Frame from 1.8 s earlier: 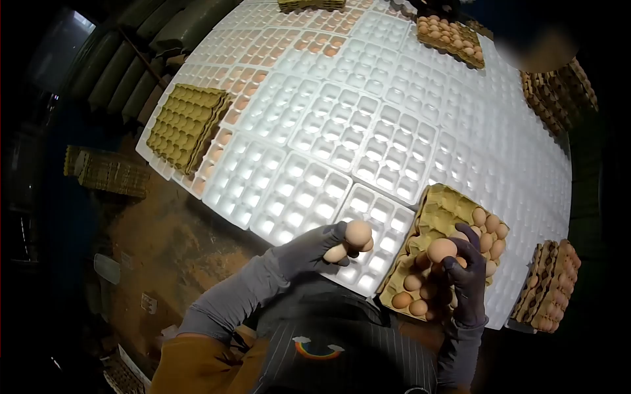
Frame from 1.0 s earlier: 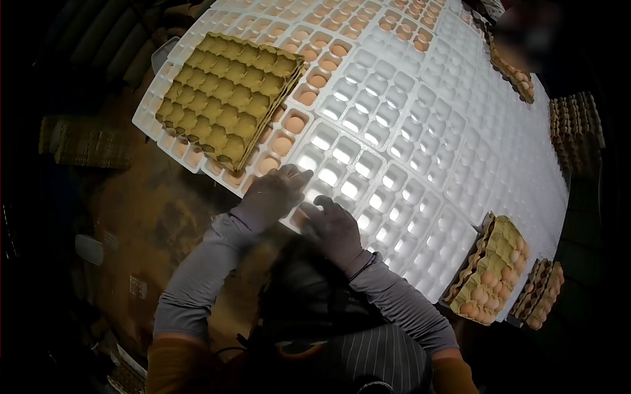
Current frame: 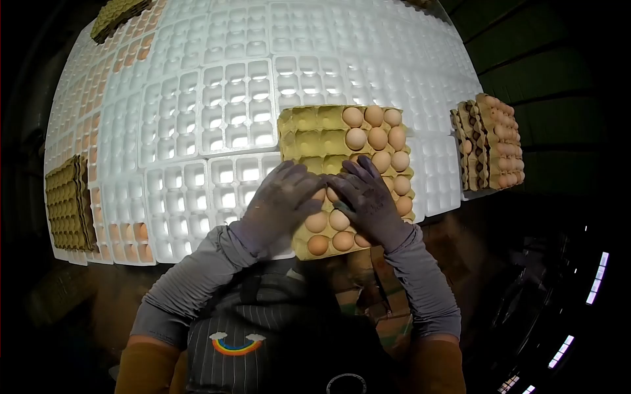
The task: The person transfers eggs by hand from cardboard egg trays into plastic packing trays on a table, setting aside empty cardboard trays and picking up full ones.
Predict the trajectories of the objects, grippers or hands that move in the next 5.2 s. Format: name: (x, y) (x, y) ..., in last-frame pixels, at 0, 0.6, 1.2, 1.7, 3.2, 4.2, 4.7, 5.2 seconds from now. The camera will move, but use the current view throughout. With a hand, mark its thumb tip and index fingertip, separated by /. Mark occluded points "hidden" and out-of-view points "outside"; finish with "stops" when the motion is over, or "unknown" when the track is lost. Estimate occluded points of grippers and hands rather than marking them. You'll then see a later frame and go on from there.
handful of brown eggs: (315, 212) (316, 227) (222, 249) (108, 217) hidden hidden hidden hidden
handful of brown eggs: (337, 202) (370, 206) (337, 232) (129, 210) hidden hidden hidden hidden
handful of brown eggs: hidden hidden hidden hidden (360, 126) (380, 128) (326, 140) (102, 182)
handful of brown eggs: hidden hidden hidden hidden (382, 117) (434, 118) (398, 131) (154, 170)
left hand: (317, 202)/(321, 177) (332, 247)/(324, 220) (189, 234)/(235, 235) (116, 223)/(107, 210) (361, 120)/(362, 101) (385, 139)/(384, 123) (294, 105)/(340, 137) (110, 185)/(100, 176)
right hand: (338, 199)/(331, 182) (368, 225)/(360, 214) (330, 252)/(329, 229) (135, 220)/(125, 205) (382, 117)/(383, 98) (430, 117)/(417, 105) (400, 150)/(400, 128) (150, 193)/(154, 168)

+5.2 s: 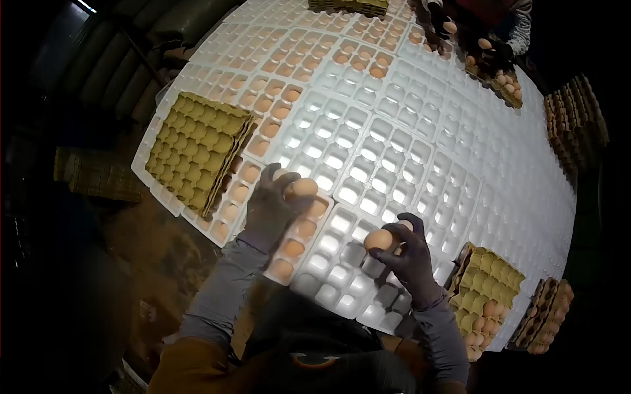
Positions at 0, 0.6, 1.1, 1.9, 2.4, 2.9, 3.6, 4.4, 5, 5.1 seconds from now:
handful of brown eggs: (387, 237) (301, 144) hidden hidden hidden hidden hidden hidden hidden hidden
handful of brown eggs: hidden hidden hidden (491, 316) (482, 324) (498, 319) (378, 268) hidden hidden hidden
handful of brown eggs: hidden hidden hidden (513, 316) (521, 324) (501, 324) (450, 264) (336, 105) hidden hidden
left hand: (308, 200)/(296, 178) (291, 116)/(293, 101) (336, 130)/(339, 117) (491, 317)/(500, 305) (478, 331)/(488, 313) (487, 329)/(496, 318) (383, 265)/(376, 257) (316, 87)/(318, 77) (440, 214)/(455, 202) (461, 300)/(475, 296)
right hand: (372, 256)/(385, 233) (300, 133)/(302, 123) (355, 274)/(358, 276) (511, 318)/(520, 302) (523, 324)/(519, 313) (493, 334)/(503, 325) (462, 257)/(442, 247) (336, 106)/(336, 88) (362, 298)/(367, 282) (370, 324)/(375, 310)

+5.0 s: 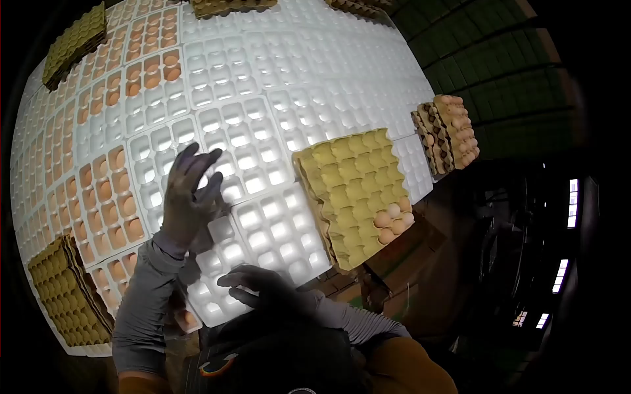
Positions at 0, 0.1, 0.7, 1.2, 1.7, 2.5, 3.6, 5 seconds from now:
yellow cardboard egg tray: (357, 195) (357, 195) (357, 195) (357, 195) (357, 195) (357, 195) (357, 195) (67, 295)
handful of brown eggs: (385, 228) (385, 228) (390, 223) (386, 233) (388, 208) (93, 205) hidden hidden
handful of brown eggs: (401, 212) (401, 212) (408, 207) (428, 200) (441, 209) (169, 191) hidden hidden
left hand: (213, 177)/(216, 154) (318, 217)/(327, 201) (393, 222)/(395, 202) (394, 241)/(388, 226) (400, 225)/(398, 217) (102, 206)/(89, 196) (105, 140)/(103, 121) (86, 328)/(79, 340)
right hand: (233, 297)/(221, 282) (271, 301)/(260, 289) (408, 210)/(406, 194) (426, 203)/(418, 200) (442, 214)/(434, 204) (167, 205)/(167, 182) (212, 201)/(200, 176) (277, 279)/(266, 240)

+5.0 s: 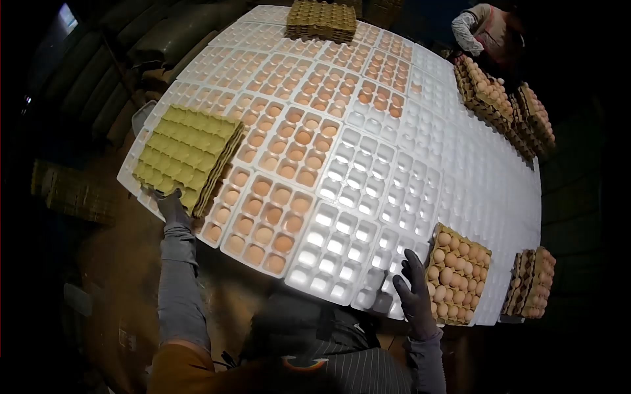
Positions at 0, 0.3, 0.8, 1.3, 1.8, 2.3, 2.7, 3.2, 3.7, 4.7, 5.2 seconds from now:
yellow cardboard egg tray: (185, 156) (214, 177) stops
handful of brown eggs: hidden hidden hidden (445, 250) (437, 266) (348, 318) (311, 255) hidden hidden hidden hidden
handful of brown eggs: hidden hidden (485, 241) (478, 256) (453, 267) (406, 298) (330, 282) hidden hidden hidden hidden
handful of brown eggs: hidden hidden hidden hidden hidden hidden hidden hidden (431, 299) (428, 303) (471, 245)
handful of brown eggs: hidden hidden hidden hidden hidden hidden hidden hidden (445, 291) (486, 276) (495, 263)
left hand: (176, 186)/(154, 183) (189, 200)/(165, 190) (449, 243)/(456, 233) (449, 256)/(445, 246) (434, 278)/(437, 263) (354, 318)/(350, 314) (313, 270)/(319, 257) (342, 288)/(348, 268) (326, 292)/(338, 273) (424, 313)/(427, 296) (471, 252)/(472, 244)
right hand: (395, 279)/(407, 251) (441, 276)/(447, 263) (490, 241)/(484, 235) (471, 258)/(465, 256) (448, 279)/(453, 267) (400, 312)/(400, 293) (323, 298)/(322, 287) (377, 295)/(383, 281) (438, 301)/(446, 282) (487, 282)/(483, 270) (500, 260)/(491, 253)

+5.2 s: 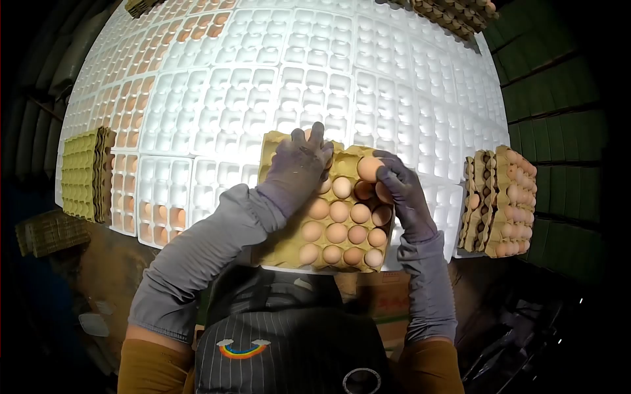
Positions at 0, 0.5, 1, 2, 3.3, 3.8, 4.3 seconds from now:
handful of brown eggs: (315, 153) (226, 192) (128, 183) hidden hidden hidden hidden
handful of brown eggs: (375, 176) (329, 215) (165, 179) hidden hidden hidden hidden
handful of brown eggs: hidden hidden hidden hidden (300, 197) (282, 236) (131, 161)
handful of brown eggs: hidden hidden hidden (314, 219) (348, 216) (375, 236) (198, 158)
left hand: (319, 164)/(323, 151) (208, 172)/(244, 184) (138, 194)/(134, 177) (181, 154)/(179, 130) (306, 223)/(316, 198) (287, 224)/(304, 223) (138, 168)/(134, 154)
right hand: (377, 170)/(370, 160) (332, 204)/(312, 195) (167, 193)/(162, 185) (309, 221)/(312, 202) (344, 244)/(345, 225) (390, 224)/(357, 229) (195, 178)/(198, 153)

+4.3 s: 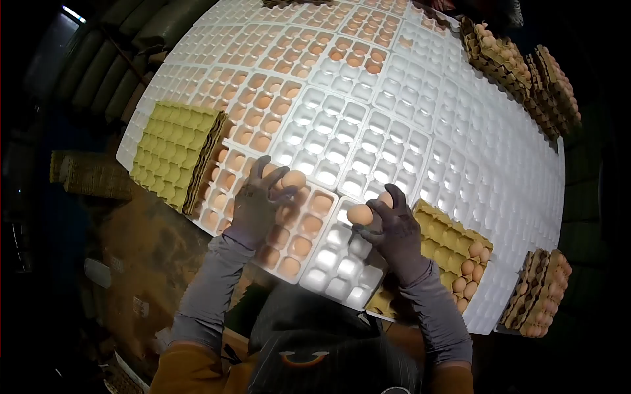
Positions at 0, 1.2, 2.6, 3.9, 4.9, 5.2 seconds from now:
handful of brown eggs: hidden hidden (477, 272) (320, 107) hidden hidden
handful of brown eggs: hidden hidden (488, 280) (477, 268) (328, 103) (337, 108)
left hand: (294, 190)/(287, 170) (327, 127)/(328, 111) (473, 290)/(480, 275) (320, 127)/(322, 116) (296, 132)/(297, 114) (296, 140)/(297, 126)
right hand: (360, 226)/(373, 204) (404, 266)/(410, 250) (479, 297)/(484, 284) (463, 281)/(477, 262) (326, 99)/(324, 78) (346, 162)/(355, 140)

